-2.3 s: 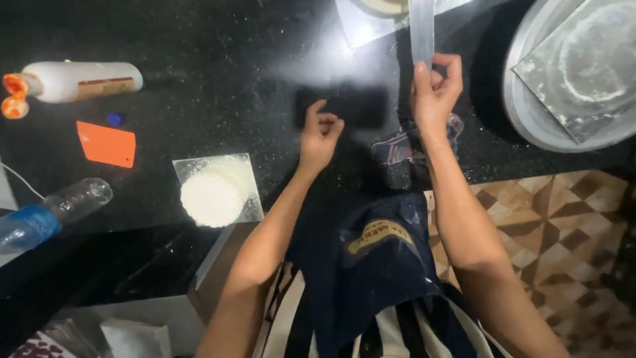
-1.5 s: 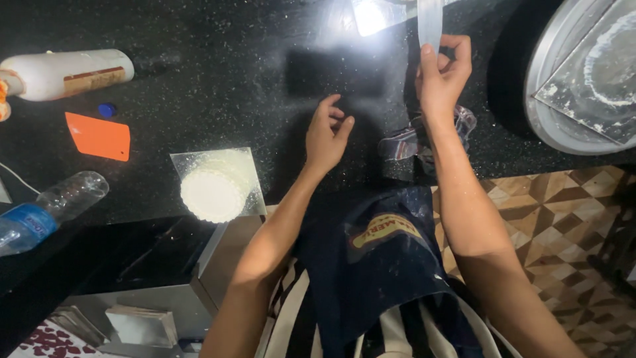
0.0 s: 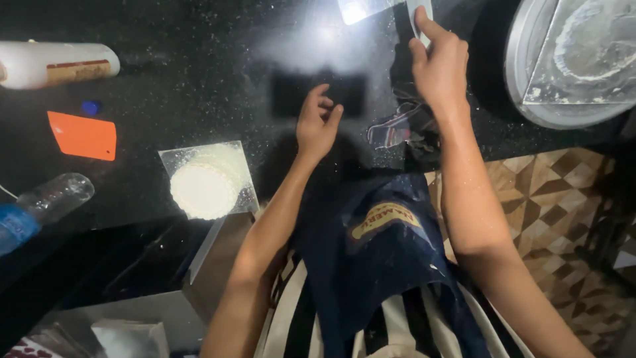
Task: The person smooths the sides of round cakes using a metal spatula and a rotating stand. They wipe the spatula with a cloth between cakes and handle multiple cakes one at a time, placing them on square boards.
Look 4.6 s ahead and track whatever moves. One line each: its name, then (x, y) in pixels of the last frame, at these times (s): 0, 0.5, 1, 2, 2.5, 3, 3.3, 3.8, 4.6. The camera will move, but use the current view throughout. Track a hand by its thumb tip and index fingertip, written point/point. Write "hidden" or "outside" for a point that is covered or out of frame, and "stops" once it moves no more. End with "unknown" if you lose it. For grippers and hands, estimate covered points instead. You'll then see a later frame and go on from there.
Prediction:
metal icing spatula: (417, 14) (418, 27) (425, 59) (434, 66) (438, 66) (396, 125) (335, 111) (448, 127) (363, 137)
dark checked cloth: (405, 129) (405, 129) (405, 129) (405, 129) (405, 129) (405, 129) (405, 129) (406, 119) (290, 103)
left hand: (341, 109)/(326, 85) (338, 109)/(327, 89) (337, 110)/(329, 92) (336, 105)/(330, 90) (338, 103)/(331, 88) (345, 105)/(338, 87) (317, 93)/(303, 78) (409, 131)/(405, 120) (297, 130)/(281, 113)
right hand: (415, 41)/(423, 7) (414, 71)/(424, 38) (424, 111)/(433, 80) (433, 119)/(443, 87) (439, 121)/(448, 90) (407, 165)/(417, 137) (359, 144)/(359, 114) (452, 168)/(458, 158) (404, 169)/(402, 155)

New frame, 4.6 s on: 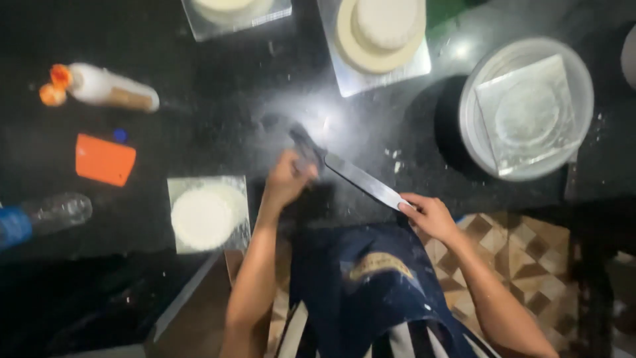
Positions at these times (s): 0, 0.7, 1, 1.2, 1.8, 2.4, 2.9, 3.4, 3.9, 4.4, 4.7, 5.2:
metal icing spatula: (366, 182) (373, 164) stops
dark checked cloth: (306, 151) (322, 170) stops
two-tier cake on square board: (381, 30) (383, 10) (381, 19) (387, 11) (397, 37) (402, 38) (383, 37) (387, 23) (394, 14) (399, 15) (395, 19) (385, 21)
left hand: (312, 171)/(299, 158) (318, 10)/outside (322, 20)/(322, 1) (322, 45)/(318, 31) (376, 112)/(372, 105) (325, 46)/(321, 36) (349, 108)/(352, 93) (396, 106)/(387, 95) (345, 77)/(343, 72) (332, 75)/(329, 68) (341, 84)/(333, 77) (332, 87)/(329, 83)
right hand: (402, 208)/(399, 198) (412, 82)/(383, 83) (427, 76)/(392, 77) (457, 59)/(413, 63) (460, 79)/(434, 69) (440, 77)/(432, 67) (469, 21)/(427, 37) (426, 73)/(428, 57) (423, 78)/(435, 51) (429, 63)/(431, 42) (429, 53)/(428, 32) (419, 46)/(415, 32)

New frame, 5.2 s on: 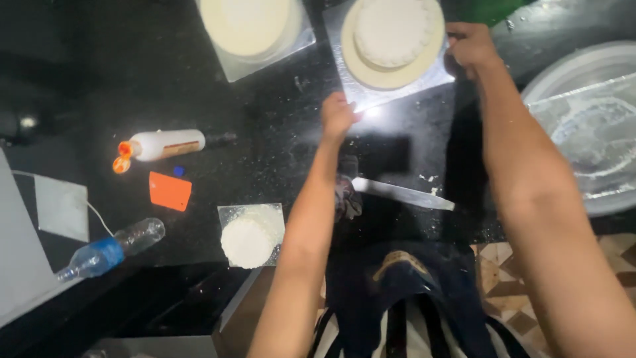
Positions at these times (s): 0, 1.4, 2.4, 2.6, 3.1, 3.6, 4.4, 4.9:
metal icing spatula: (392, 192) (428, 216) (371, 183) (373, 180) (359, 153) stops
dark checked cloth: (347, 195) (369, 183) (311, 209) stops
two-tier cake on square board: (392, 38) (333, 61) stops
small white scalloped cake: (248, 240) (248, 240) (223, 257) (216, 252) (196, 269) (208, 273) (491, 138) (518, 127)
square silver cake board: (252, 231) (252, 231) (232, 255) (226, 249) (206, 262) (219, 260) (470, 155) (505, 148)
square silver board with icing ring: (591, 139) (591, 139) (591, 139) (591, 139) (460, 155) (354, 203) (364, 191) (364, 191)
large knife with wooden handle: hidden hidden (583, 237) (583, 237) (583, 237) (583, 237) (621, 189) outside
left hand: (355, 104)/(352, 99) (371, 187)/(354, 169) (264, 276)/(258, 269) (257, 268)/(250, 261) (242, 282)/(233, 282) (252, 296)/(238, 279) (443, 189)/(443, 176) (420, 201)/(402, 175)
right hand: (451, 42)/(444, 27) (448, 239)/(450, 233) (395, 205)/(397, 188) (408, 211)/(410, 194) (508, 146)/(532, 115) (416, 215)/(418, 196) (567, 209)/(573, 202) (537, 223)/(532, 215)

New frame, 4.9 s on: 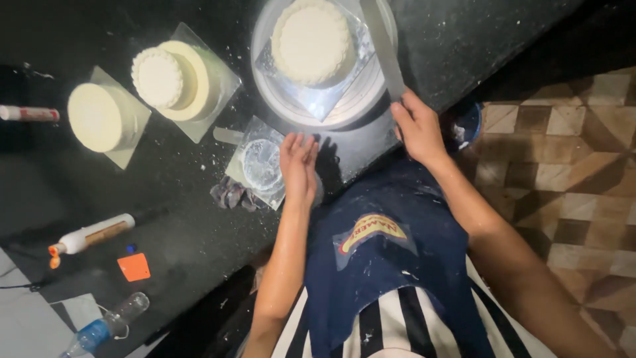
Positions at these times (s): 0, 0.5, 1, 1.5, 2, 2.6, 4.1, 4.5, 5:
small white scalloped cake: (312, 42) (312, 52) (315, 58) (317, 65) (317, 67) (320, 69) (322, 71) stops
square silver cake board: (318, 64) (313, 74) (322, 79) (322, 82) stops
round metal turntable: (324, 60) (322, 66) (323, 72) (326, 76) (323, 77) stops
large knife with wooden handle: (385, 55) (364, 71) (366, 74) (375, 76) (372, 78) (376, 77) (378, 79) (378, 80) (373, 82)
left hand: (307, 144)/(293, 131) (311, 135)/(305, 124) (305, 129)/(309, 126) (301, 125)/(300, 121) (301, 125)/(305, 127) (305, 125)/(307, 125) (308, 125)/(311, 125) (306, 124)/(306, 121) (307, 125)/(311, 124)
right hand: (394, 105)/(392, 100) (376, 107)/(376, 82) stops

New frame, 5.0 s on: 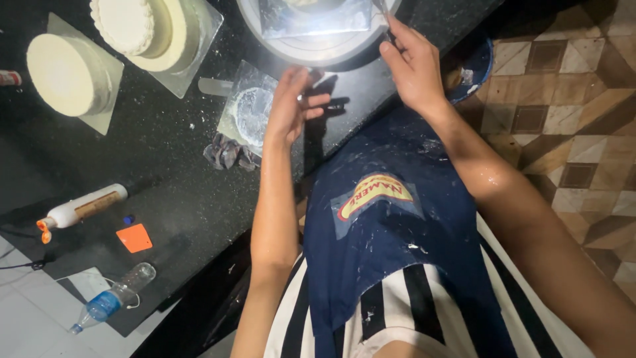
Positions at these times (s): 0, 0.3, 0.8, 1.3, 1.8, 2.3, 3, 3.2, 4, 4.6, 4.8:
metal icing spatula: (219, 87) (219, 87) (219, 87) (219, 87) (219, 87) (219, 87) (219, 87) (299, 92) (441, 116) (458, 63) (452, 29)
small white scalloped cake: (313, 3) (312, 4) (310, 7) (312, 7) (313, 6) (312, 4) outside outside outside outside outside
square silver cake board: (314, 16) (312, 19) (316, 21) (316, 22) (318, 22) (317, 18) outside outside outside outside outside
square silver board with icing ring: (250, 110) (250, 110) (250, 110) (250, 110) (250, 110) (250, 110) (250, 110) (240, 101) (240, 108) stops
round metal turntable: (318, 13) (316, 14) (315, 17) (316, 19) (318, 18) (316, 16) outside outside outside outside outside
large knife with wooden handle: (383, 10) (385, 15) (383, 17) (389, 19) (391, 17) (389, 15) outside stops
left hand: (302, 71)/(307, 69) (300, 68)/(304, 68) (309, 72)/(315, 71) (308, 72)/(308, 66) (306, 77)/(298, 65) (306, 80)/(299, 67) (290, 105)/(283, 87) (240, 133)/(226, 125) (287, 123)/(268, 106) (251, 51)/(253, 36) (258, 54)/(258, 39)
right hand: (385, 45)/(389, 12) (385, 45)/(388, 13) (386, 43)/(389, 13) (387, 45)/(389, 15) (388, 45)/(391, 15) (388, 41)/(390, 13) (449, 3)/outside (327, 89)/(311, 67) (493, 165)/(492, 153) (492, 122)/(494, 110) (497, 99)/(502, 84)

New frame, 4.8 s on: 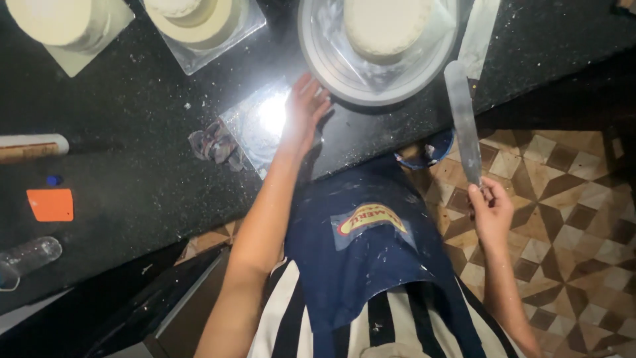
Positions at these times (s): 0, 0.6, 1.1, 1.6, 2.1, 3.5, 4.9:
metal icing spatula: (465, 131) (451, 112) (436, 112) (432, 112) (435, 119) (415, 85) (246, 105)
small white scalloped cake: (388, 22) (381, 20) (384, 22) (385, 33) (385, 33) (388, 20) (206, 31)
square silver cake board: (384, 42) (378, 40) (378, 42) (379, 44) (380, 57) (382, 21) (382, 21)
round metal turntable: (379, 36) (380, 34) (384, 35) (385, 38) (387, 52) (388, 21) (388, 21)
left hand: (310, 87)/(308, 75) (328, 94)/(331, 86) (335, 83)/(332, 77) (371, 76)/(348, 64) (351, 73)/(331, 61) (358, 73)/(340, 58) (206, 163)/(201, 158)
right hand: (473, 189)/(476, 180) (470, 169)/(473, 157) (453, 176)/(460, 149) (455, 172)/(459, 148) (456, 179)/(461, 152) (420, 106)/(422, 107) (282, 127)/(284, 125)

